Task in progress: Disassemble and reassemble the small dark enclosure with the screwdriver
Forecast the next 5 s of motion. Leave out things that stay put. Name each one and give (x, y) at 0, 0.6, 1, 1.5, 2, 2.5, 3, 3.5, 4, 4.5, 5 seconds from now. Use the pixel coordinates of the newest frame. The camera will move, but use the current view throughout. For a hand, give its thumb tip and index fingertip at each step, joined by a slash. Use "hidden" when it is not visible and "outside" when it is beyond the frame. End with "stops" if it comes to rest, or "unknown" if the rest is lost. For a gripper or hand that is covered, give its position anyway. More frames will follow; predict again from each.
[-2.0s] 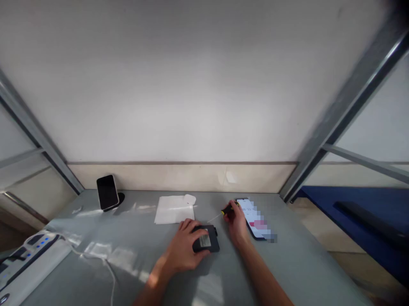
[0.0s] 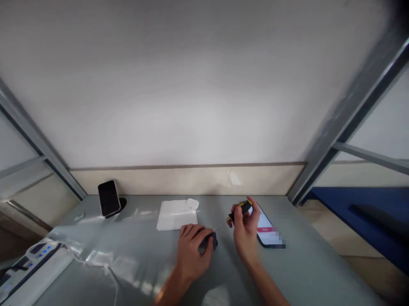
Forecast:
black and yellow screwdriver: (234, 217) (231, 214) (211, 212) (211, 214) (210, 216) (215, 217) (216, 218) (214, 221) (227, 211) (222, 221) (221, 221)
left hand: (209, 235)/(214, 232) (216, 238)/(214, 233) (217, 238)/(213, 234) (217, 238)/(213, 234) (215, 236)/(213, 234) (213, 237)/(214, 233) (209, 243)/(215, 244) (211, 244)/(215, 246) (210, 244)/(214, 244) (206, 234)/(208, 243) (207, 235)/(209, 237)
right hand: (239, 205)/(246, 197) (230, 210)/(239, 198) (208, 205)/(208, 198) (216, 195)/(210, 200) (212, 197)/(204, 205) (217, 196)/(215, 202) (221, 201)/(211, 202) (218, 205)/(209, 210) (235, 192)/(232, 190) (221, 201)/(222, 200) (222, 201)/(222, 201)

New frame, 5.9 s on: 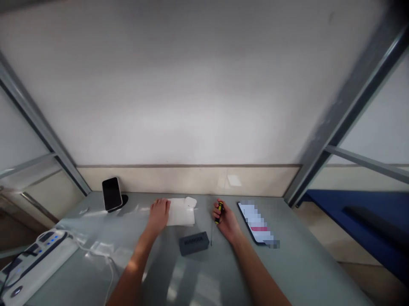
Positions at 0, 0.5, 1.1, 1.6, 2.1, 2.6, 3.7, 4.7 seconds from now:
small dark enclosure: (194, 243) (194, 243) (214, 237) (215, 237) (216, 238) (209, 237) (200, 236) (195, 239)
black and yellow screwdriver: (217, 219) (216, 217) (220, 207) (221, 209) (232, 207) (219, 212) (208, 218) (198, 229)
left hand: (169, 203)/(171, 207) (164, 210)/(171, 213) (208, 238)/(207, 229) (203, 229)/(205, 227) (202, 232)/(203, 234) (197, 233)/(198, 233) (186, 227)/(190, 229) (178, 231)/(186, 230)
right hand: (219, 200)/(219, 201) (220, 200)/(221, 200) (231, 191)/(229, 186) (231, 195)/(232, 191) (235, 193)/(235, 193) (224, 197)/(224, 198) (199, 218)/(195, 213) (189, 238)/(186, 230)

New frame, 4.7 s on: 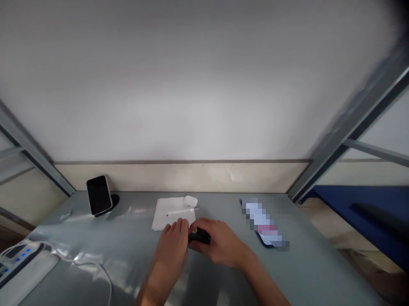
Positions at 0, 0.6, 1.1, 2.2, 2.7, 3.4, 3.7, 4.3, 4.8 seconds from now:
small dark enclosure: (197, 244) (194, 246) (196, 247) (220, 251) (218, 257) stops
black and yellow screwdriver: (201, 235) (200, 236) (201, 236) (236, 212) (235, 210) (236, 213) (230, 213) stops
left hand: (178, 237)/(187, 234) (180, 232)/(184, 231) (181, 233)/(184, 230) (214, 220)/(218, 228) (221, 221)/(225, 240) (221, 222)/(225, 237) (222, 234)/(223, 237) stops
right hand: (192, 246)/(188, 236) (192, 246)/(188, 238) (191, 246)/(189, 238) (239, 195)/(233, 190) (241, 195)/(237, 191) (240, 198)/(236, 193) (230, 208)/(226, 196) (224, 207)/(222, 212) (224, 206)/(223, 211)

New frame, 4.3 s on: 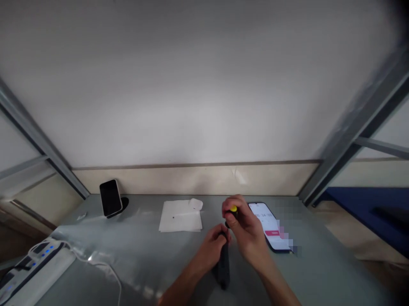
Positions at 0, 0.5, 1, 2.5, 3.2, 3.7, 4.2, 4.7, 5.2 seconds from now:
right hand: (226, 209)/(224, 214) (227, 208)/(225, 213) (234, 207)/(229, 203) (233, 205)/(234, 204) (234, 203)/(234, 203) (244, 196)/(233, 197) (240, 196)/(230, 198) (236, 202)/(228, 204) (245, 202)/(237, 201)

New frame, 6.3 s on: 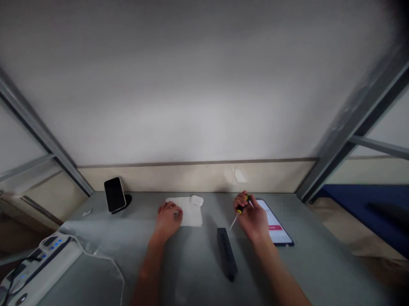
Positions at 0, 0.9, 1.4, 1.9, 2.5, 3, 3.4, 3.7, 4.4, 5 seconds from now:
small dark enclosure: (226, 253) (217, 234) (219, 240) (220, 241) (218, 236) (220, 239) stops
left hand: (179, 212)/(182, 213) (219, 227)/(217, 219) (211, 219)/(217, 222) (221, 267)/(227, 233) (211, 220)/(214, 231) (224, 238)/(231, 232) (225, 237)/(231, 233) (225, 238)/(231, 233) (224, 238)/(227, 241) (224, 238)/(229, 239)
right hand: (246, 193)/(248, 194) (246, 193)/(248, 194) (247, 193)/(248, 194) (249, 191)/(249, 193) (238, 190)/(230, 185) (250, 190)/(244, 183) (245, 192)/(239, 186) (242, 196)/(234, 190) (242, 203)/(240, 205) (250, 198)/(245, 202)

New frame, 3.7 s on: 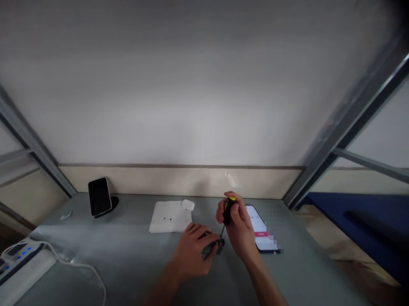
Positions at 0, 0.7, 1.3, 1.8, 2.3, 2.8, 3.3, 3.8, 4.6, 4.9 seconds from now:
black and yellow screwdriver: (227, 216) (228, 222) (229, 221) (231, 223) (228, 218) (227, 219) (227, 218) (229, 220) (230, 217) (227, 220)
left hand: (215, 245)/(221, 241) (214, 245)/(217, 249) (214, 246)/(219, 247) (214, 245)/(220, 243) stops
right hand: (234, 203)/(227, 196) (234, 210)/(232, 213) (242, 205)/(237, 209) (227, 207)/(237, 212) (225, 209)/(223, 204) (225, 209)/(225, 205) (223, 209)/(229, 204) (224, 210)/(228, 206) (229, 211)/(235, 210) (233, 211)/(233, 207)

